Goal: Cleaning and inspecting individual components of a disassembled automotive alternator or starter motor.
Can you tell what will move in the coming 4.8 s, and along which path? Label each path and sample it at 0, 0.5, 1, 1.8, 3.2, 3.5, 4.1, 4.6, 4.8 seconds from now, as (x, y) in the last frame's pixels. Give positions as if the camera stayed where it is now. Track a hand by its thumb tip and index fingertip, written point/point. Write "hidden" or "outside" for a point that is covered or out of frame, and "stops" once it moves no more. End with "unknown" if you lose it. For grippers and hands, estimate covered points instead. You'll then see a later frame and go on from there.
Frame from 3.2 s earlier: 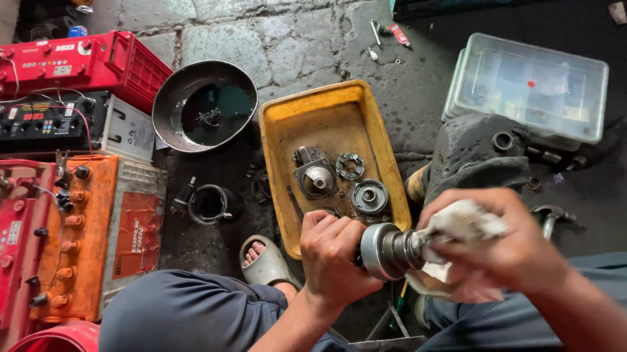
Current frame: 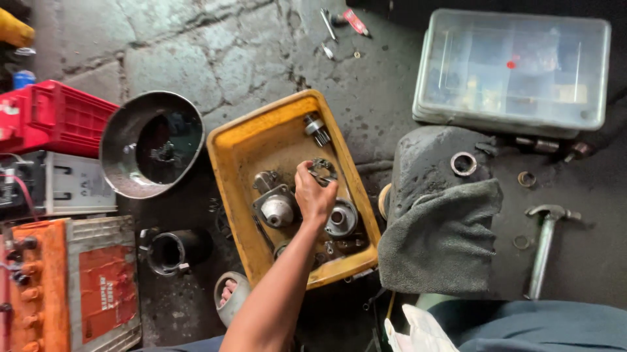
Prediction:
round metal brush holder plate: (322, 172) (241, 290) (303, 329) outside (248, 335) (249, 338) (237, 347) (247, 345) (242, 340)
left hand: (330, 182)/(307, 164) (168, 318)/(216, 256) (238, 324)/(286, 302) outside/(269, 324) (145, 351)/(219, 304) outside/(220, 308) outside/(205, 315) outside/(213, 315) outside/(207, 312)

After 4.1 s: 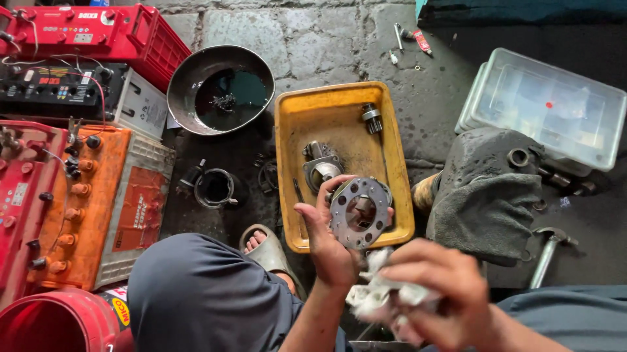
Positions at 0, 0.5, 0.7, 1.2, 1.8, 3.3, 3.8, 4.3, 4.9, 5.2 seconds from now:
stained white rag: (387, 291) (447, 216) (381, 257) (392, 243) (400, 227) hidden hidden hidden (418, 254) (404, 256)
round metal brush holder plate: (359, 212) (362, 216) (354, 215) (350, 215) (348, 221) hidden hidden (351, 216) (357, 227) (347, 224)
left hand: (292, 205)/(348, 179) (295, 205)/(349, 183) (291, 206)/(342, 182) (290, 213)/(329, 184) (291, 219)/(324, 192) unknown
right hand: (401, 304)/(386, 278) (458, 212)/(461, 198) (379, 277)/(373, 250) (384, 240)/(390, 224) (407, 211)/(407, 201) unknown

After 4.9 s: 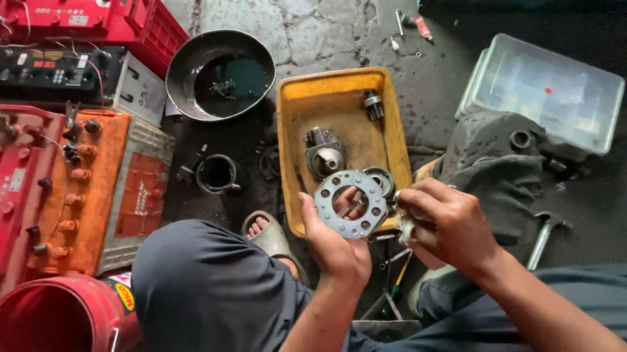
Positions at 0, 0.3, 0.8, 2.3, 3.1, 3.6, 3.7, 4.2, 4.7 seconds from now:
stained white rag: (409, 227) (396, 228) (449, 241) (486, 209) (523, 226) (484, 232) (480, 238) (568, 253) (482, 223)
round metal brush holder plate: (350, 203) (340, 201) (391, 238) (446, 207) (465, 216) (453, 178) (448, 180) (466, 188) (459, 207)
left hand: (300, 197)/(343, 179) (294, 200)/(331, 183) (324, 204)/(391, 198) (415, 183)/(451, 193) (418, 179)/(453, 179) (473, 207)/(421, 154) (475, 207)/(420, 154) (487, 234)/(451, 148) (457, 225)/(463, 181)
right hand: (411, 224)/(401, 194) (406, 234)/(397, 205) (450, 215)/(449, 200) (486, 213)/(481, 202) (499, 198)/(486, 198) (475, 189)/(470, 188) (465, 197)/(468, 185) (561, 217)/(548, 194) (487, 201)/(482, 201)

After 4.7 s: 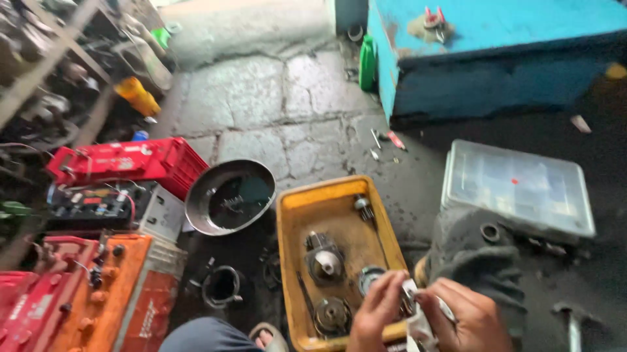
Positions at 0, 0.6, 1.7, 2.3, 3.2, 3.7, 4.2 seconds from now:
stained white rag: (421, 318) (402, 304) (462, 285) (373, 316) (480, 282) (402, 324) (459, 304)
round metal brush holder plate: (404, 301) hidden (390, 319) (377, 347) (376, 327) (383, 338) (377, 344)
left hand: (406, 320)/(402, 276) (388, 299)/(389, 281) (344, 299)/(392, 276) (330, 325)/(386, 345) (309, 298)/(378, 269) (348, 309)/(381, 280) (332, 303)/(372, 277)
right hand: (419, 296)/(420, 294) (398, 282)/(401, 285) (500, 267)/(472, 235) outside/(363, 312) (492, 272)/(476, 254) outside/(387, 344) (449, 285)/(439, 255)

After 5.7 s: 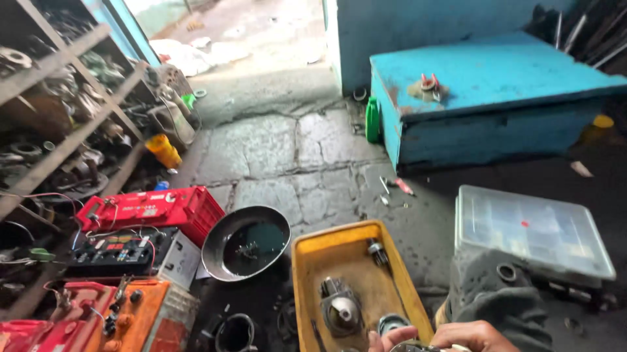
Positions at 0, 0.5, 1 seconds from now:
stained white rag: (453, 348) (447, 310) (450, 299)
round metal brush holder plate: hidden (408, 319) (380, 292)
right hand: (441, 349)/outside (431, 286)/(421, 284) (452, 256)/(448, 265)

